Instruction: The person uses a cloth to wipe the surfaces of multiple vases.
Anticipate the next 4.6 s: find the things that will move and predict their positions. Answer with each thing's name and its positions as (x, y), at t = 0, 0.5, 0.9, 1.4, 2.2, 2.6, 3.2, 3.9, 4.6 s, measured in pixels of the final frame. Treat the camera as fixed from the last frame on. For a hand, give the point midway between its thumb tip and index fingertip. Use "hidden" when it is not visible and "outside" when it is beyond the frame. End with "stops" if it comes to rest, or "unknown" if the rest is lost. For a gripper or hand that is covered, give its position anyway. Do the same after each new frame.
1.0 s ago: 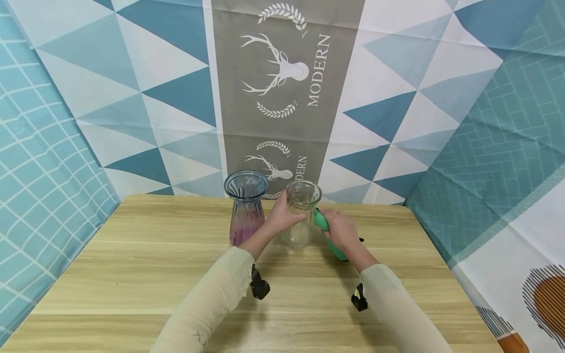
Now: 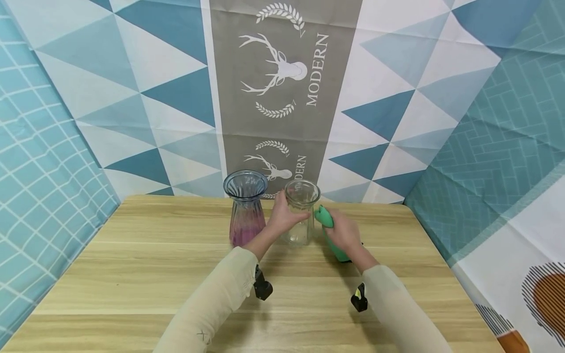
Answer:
right hand: (320, 218) (318, 206) (316, 213) (317, 229) (319, 212) (316, 214) (317, 226) (319, 219) (316, 214)

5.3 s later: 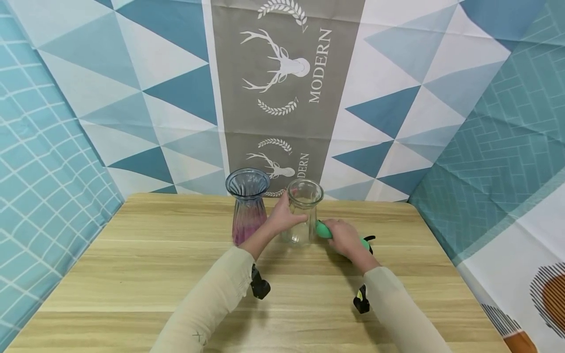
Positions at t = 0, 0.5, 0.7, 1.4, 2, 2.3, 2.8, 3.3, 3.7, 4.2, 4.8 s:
green handheld cleaning tool: (342, 238) (337, 229) (335, 223) (333, 229) (339, 236) (341, 234) (334, 221) (331, 221) (335, 231) (343, 236) (335, 219)
right hand: (321, 231) (322, 212) (321, 206) (318, 212) (320, 227) (321, 222) (321, 204) (319, 206) (318, 219) (321, 227) (323, 201)

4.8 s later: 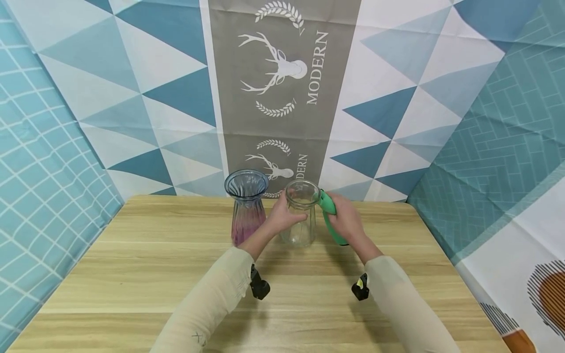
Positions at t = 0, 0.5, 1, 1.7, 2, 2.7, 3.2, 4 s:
green handheld cleaning tool: (334, 219) (329, 219) (331, 228) (341, 236) (341, 232) (336, 217) (329, 217) (339, 232)
right hand: (321, 202) (317, 205) (317, 215) (320, 228) (323, 219) (324, 199) (316, 202) (319, 223)

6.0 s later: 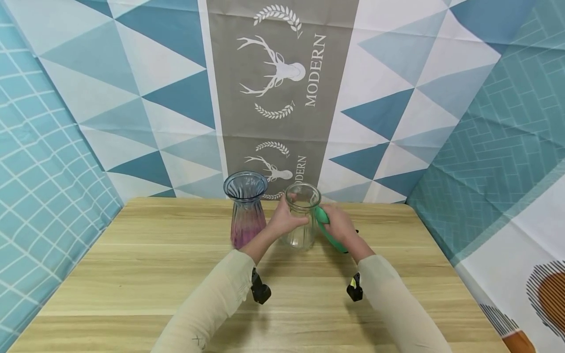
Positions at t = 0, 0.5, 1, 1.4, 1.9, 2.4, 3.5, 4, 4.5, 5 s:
right hand: (316, 216) (317, 228) (321, 224) (322, 208) (319, 207) (317, 214) (321, 223) (319, 206) (316, 215) (315, 223)

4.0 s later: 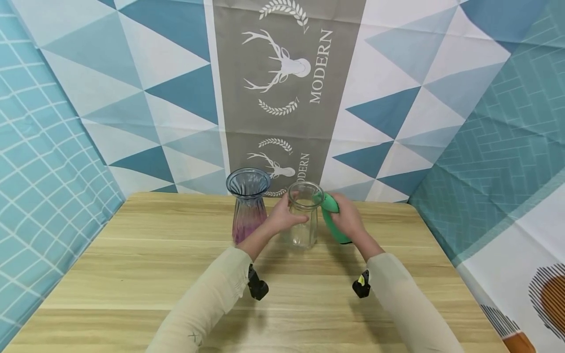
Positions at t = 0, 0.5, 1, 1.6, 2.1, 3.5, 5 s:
green handheld cleaning tool: (335, 219) (332, 226) (338, 232) (342, 234) (339, 221) (333, 228) (333, 219)
right hand: (321, 204) (318, 213) (317, 221) (322, 223) (328, 205) (319, 215) (320, 204)

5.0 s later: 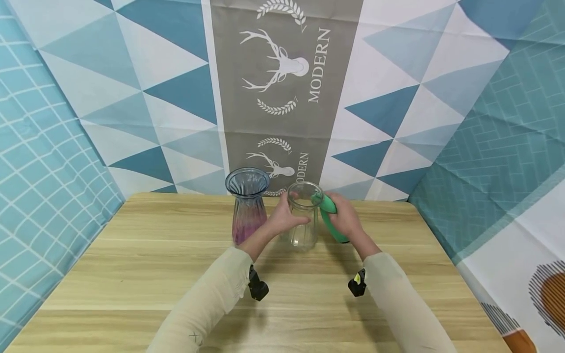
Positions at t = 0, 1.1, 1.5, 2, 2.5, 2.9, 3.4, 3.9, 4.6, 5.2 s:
green handheld cleaning tool: (333, 218) (338, 229) (342, 229) (334, 218) (329, 217) (331, 226) (340, 231) (341, 229) (332, 213) (331, 224)
right hand: (320, 203) (318, 218) (320, 220) (321, 201) (317, 207) (318, 215) (317, 222) (320, 220) (318, 196) (317, 211)

